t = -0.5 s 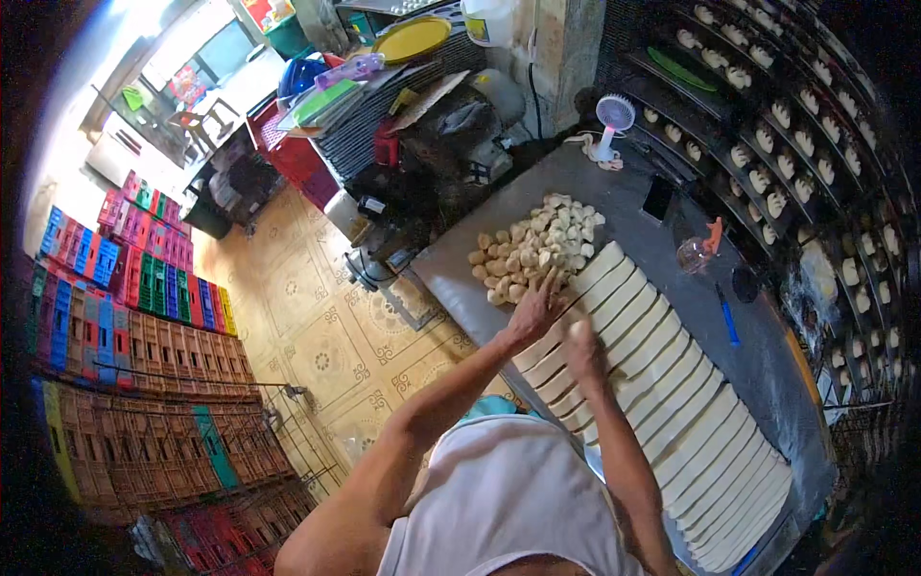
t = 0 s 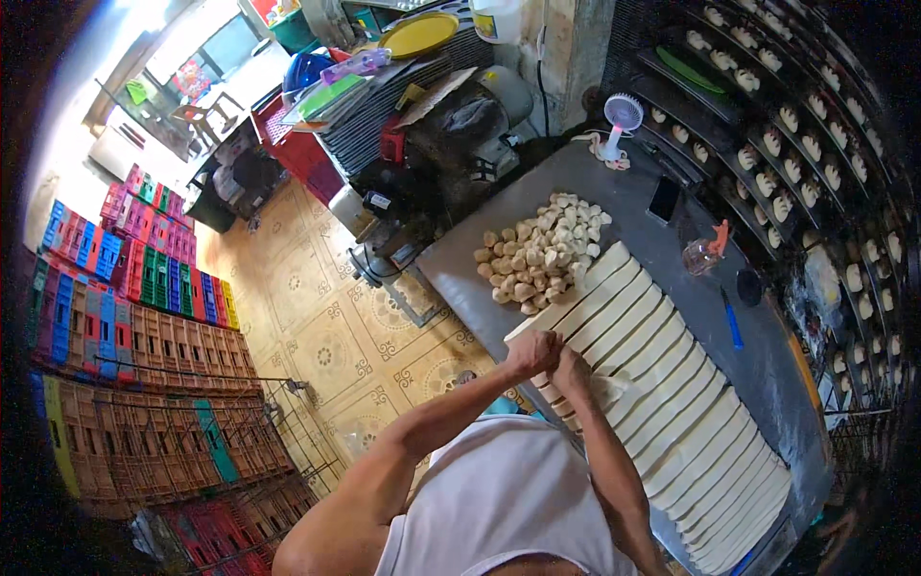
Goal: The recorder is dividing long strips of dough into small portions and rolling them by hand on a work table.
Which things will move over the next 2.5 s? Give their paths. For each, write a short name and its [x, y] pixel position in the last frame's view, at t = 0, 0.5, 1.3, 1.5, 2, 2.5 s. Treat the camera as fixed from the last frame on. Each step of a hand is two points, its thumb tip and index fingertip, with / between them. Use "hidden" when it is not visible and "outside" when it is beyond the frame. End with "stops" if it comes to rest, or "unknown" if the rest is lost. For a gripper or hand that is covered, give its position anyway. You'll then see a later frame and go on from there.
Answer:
short length of raw dough: [554, 367] [585, 332] [589, 348] [592, 330] [575, 355] [576, 366]
left hand: [558, 340]/[548, 348] [575, 309]/[567, 291] [582, 313]/[574, 321] [573, 320]/[567, 320] [557, 366]/[552, 350] [578, 331]/[563, 339]
right hand: [548, 364]/[556, 354] [573, 339]/[583, 323] [572, 352]/[579, 355] [576, 339]/[593, 327] [550, 371]/[564, 341] [559, 379]/[564, 372]

